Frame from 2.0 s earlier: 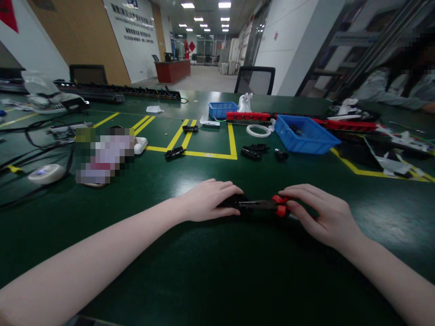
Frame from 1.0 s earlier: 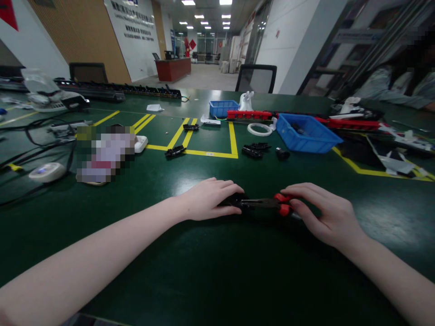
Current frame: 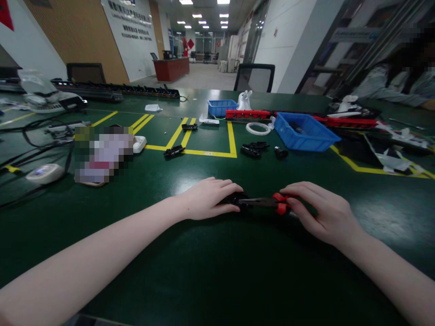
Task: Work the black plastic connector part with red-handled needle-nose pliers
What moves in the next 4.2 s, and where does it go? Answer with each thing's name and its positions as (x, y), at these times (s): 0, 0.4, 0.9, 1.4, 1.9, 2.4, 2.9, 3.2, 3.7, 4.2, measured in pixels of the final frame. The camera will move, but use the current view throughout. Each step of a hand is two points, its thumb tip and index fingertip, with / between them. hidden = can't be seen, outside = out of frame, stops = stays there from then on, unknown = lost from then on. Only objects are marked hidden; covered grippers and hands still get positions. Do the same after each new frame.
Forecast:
right hand: (290, 200)/(281, 196) (292, 197)/(283, 192) (289, 198)/(280, 196) (289, 198)/(281, 193) (287, 200)/(279, 196) (284, 201)/(278, 197) (286, 204)/(279, 195) (278, 217)/(273, 195) (274, 213)/(275, 197) (274, 212)/(276, 194)

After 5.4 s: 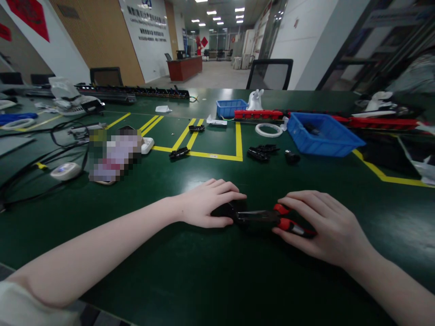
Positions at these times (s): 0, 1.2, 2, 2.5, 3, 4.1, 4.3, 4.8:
red-handled needle-nose pliers: (276, 217) (278, 220) (266, 212) (268, 213) (266, 213) (269, 214) (268, 213) (271, 214)
left hand: (232, 221)/(247, 199) (233, 238)/(249, 190) (245, 238)/(244, 197) stops
right hand: (278, 225)/(279, 203) (280, 226)/(282, 204) (270, 218)/(270, 194) (272, 219)/(269, 197) (270, 221)/(268, 199) (273, 221)/(270, 199) stops

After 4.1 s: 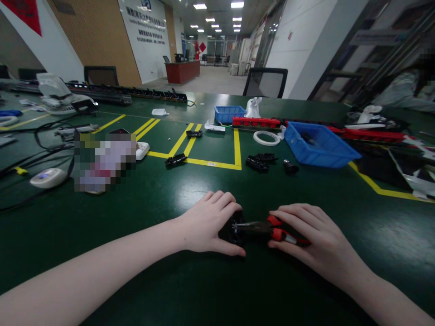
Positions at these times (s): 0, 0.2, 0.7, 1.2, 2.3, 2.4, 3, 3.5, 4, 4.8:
red-handled needle-nose pliers: (269, 229) (268, 228) (272, 229) (273, 230) (269, 233) (269, 233) (270, 234) (270, 233) (272, 234) (274, 237)
right hand: (274, 237)/(271, 213) (272, 239)/(268, 215) (275, 241)/(270, 215) (275, 240)/(273, 215) (271, 243)/(272, 219) (271, 243)/(273, 219) (272, 243)/(273, 219) (272, 243)/(273, 221) (273, 244)/(275, 220) (274, 246)/(278, 224)

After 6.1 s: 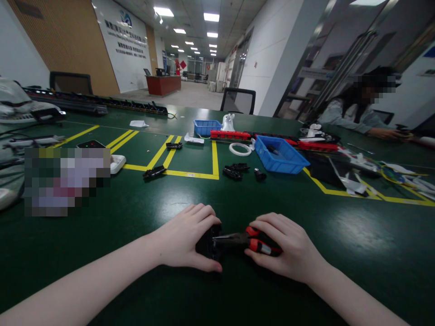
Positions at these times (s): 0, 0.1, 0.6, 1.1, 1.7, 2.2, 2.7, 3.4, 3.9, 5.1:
left hand: (221, 273)/(221, 227) (220, 273)/(221, 227) (219, 275)/(220, 227) (221, 273)/(220, 227) (220, 274)/(219, 224) (220, 271)/(219, 224) (220, 275)/(220, 225) (222, 271)/(220, 223) (222, 269)/(220, 223) (222, 277)/(221, 215)
right hand: (249, 247)/(250, 228) (249, 247)/(249, 229) (253, 244)/(248, 231) (245, 253)/(248, 234) (245, 249)/(248, 228) (244, 247)/(246, 226) (246, 250)/(247, 229) (245, 249)/(244, 229) (248, 245)/(247, 224) (249, 243)/(248, 219)

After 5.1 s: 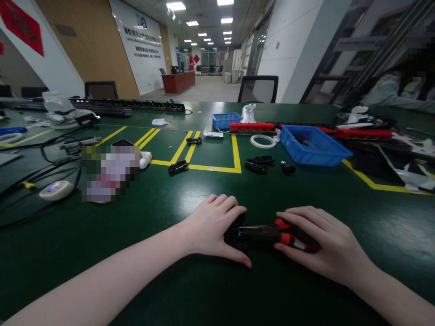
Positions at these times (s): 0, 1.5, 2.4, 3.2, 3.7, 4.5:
left hand: (253, 272)/(248, 210) (252, 263)/(249, 212) (252, 261)/(246, 214) (249, 261)/(247, 214) stops

